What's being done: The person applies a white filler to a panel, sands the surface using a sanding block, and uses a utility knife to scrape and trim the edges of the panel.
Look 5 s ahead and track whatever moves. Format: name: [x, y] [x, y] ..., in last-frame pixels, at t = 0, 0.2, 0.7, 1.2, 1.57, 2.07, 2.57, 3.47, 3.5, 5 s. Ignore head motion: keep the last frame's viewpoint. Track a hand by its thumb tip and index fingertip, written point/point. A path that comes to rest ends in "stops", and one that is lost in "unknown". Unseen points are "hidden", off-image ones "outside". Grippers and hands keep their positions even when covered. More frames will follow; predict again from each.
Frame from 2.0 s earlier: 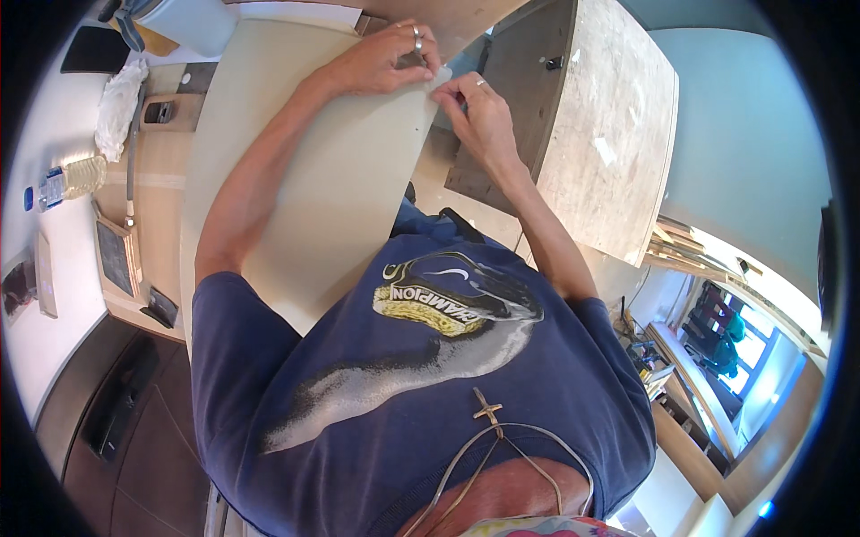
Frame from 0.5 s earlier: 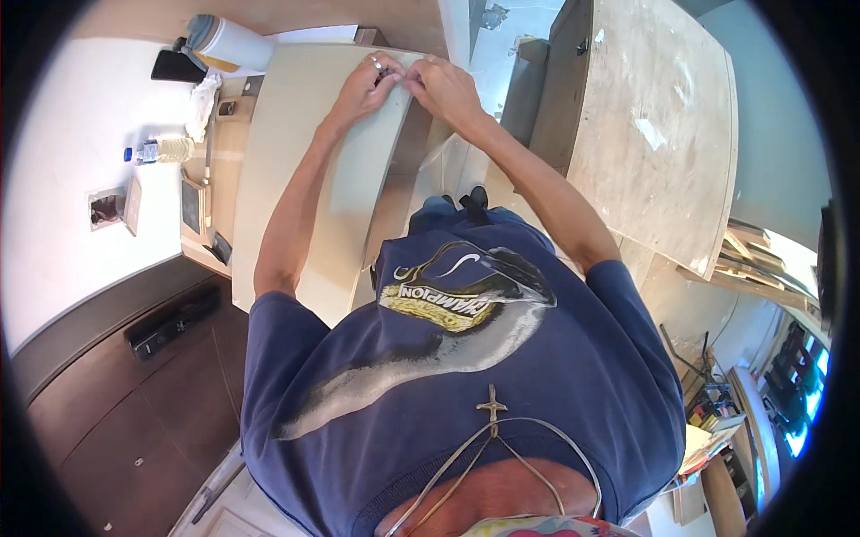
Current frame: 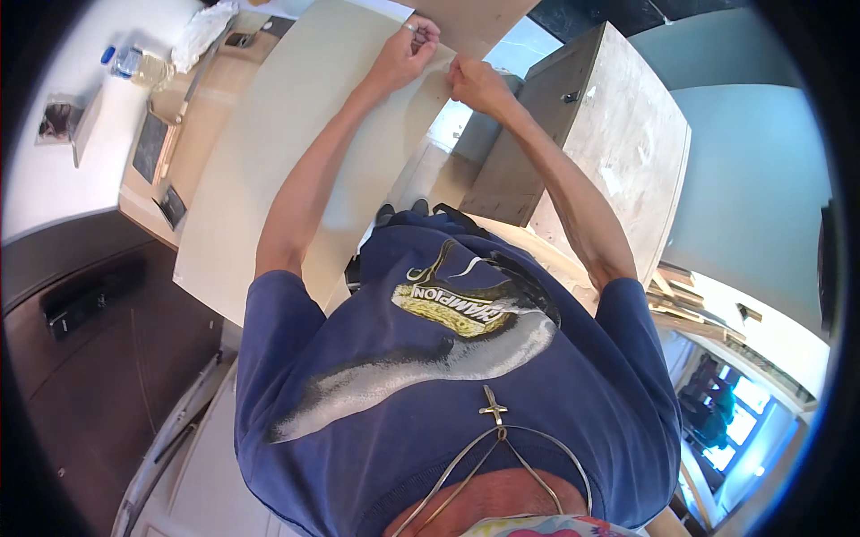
small dark metal blade: [418, 40] [428, 49] hidden hidden hidden [351, 116] [408, 81] hidden hidden hidden
clear plastic film strip: [445, 56] [457, 72] hidden hidden hidden [381, 104] [430, 83] hidden hidden [460, 88]
left hand: [438, 43]/[436, 32] [443, 55]/[439, 47] [457, 87]/[447, 88] [401, 101]/[387, 99] [358, 115]/[352, 118] [368, 108]/[364, 110] [424, 72]/[417, 73] [453, 56]/[454, 50] [455, 59]/[455, 53] [454, 81]/[458, 80]
right hand: [453, 73]/[454, 75] [458, 73]/[455, 81] [469, 70]/[462, 64] [399, 79]/[392, 74] [381, 101]/[376, 94] [395, 103]/[389, 94] [436, 88]/[442, 84] [457, 9]/[458, 14] [459, 9]/[462, 13] [464, 90]/[462, 95]

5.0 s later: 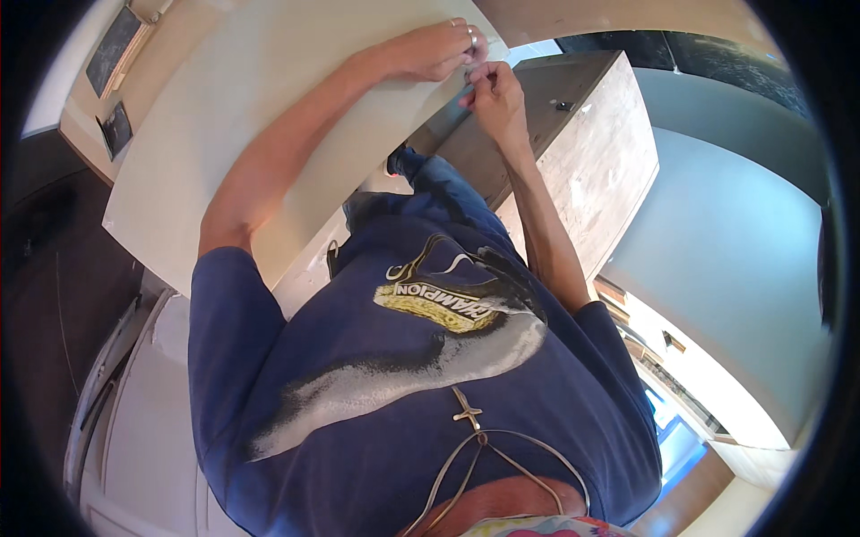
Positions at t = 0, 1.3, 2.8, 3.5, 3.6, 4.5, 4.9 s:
left hand: [467, 60]/[472, 59] [463, 62]/[470, 63] [416, 74]/[414, 72] [413, 75]/[412, 75] [410, 77]/[411, 75] [396, 76]/[404, 64] [403, 80]/[396, 67]
right hand: [475, 74]/[470, 78] [468, 85]/[465, 88] [419, 97]/[427, 93] [410, 95]/[430, 91] [410, 93]/[428, 91] [418, 79]/[421, 84] [432, 82]/[434, 75]

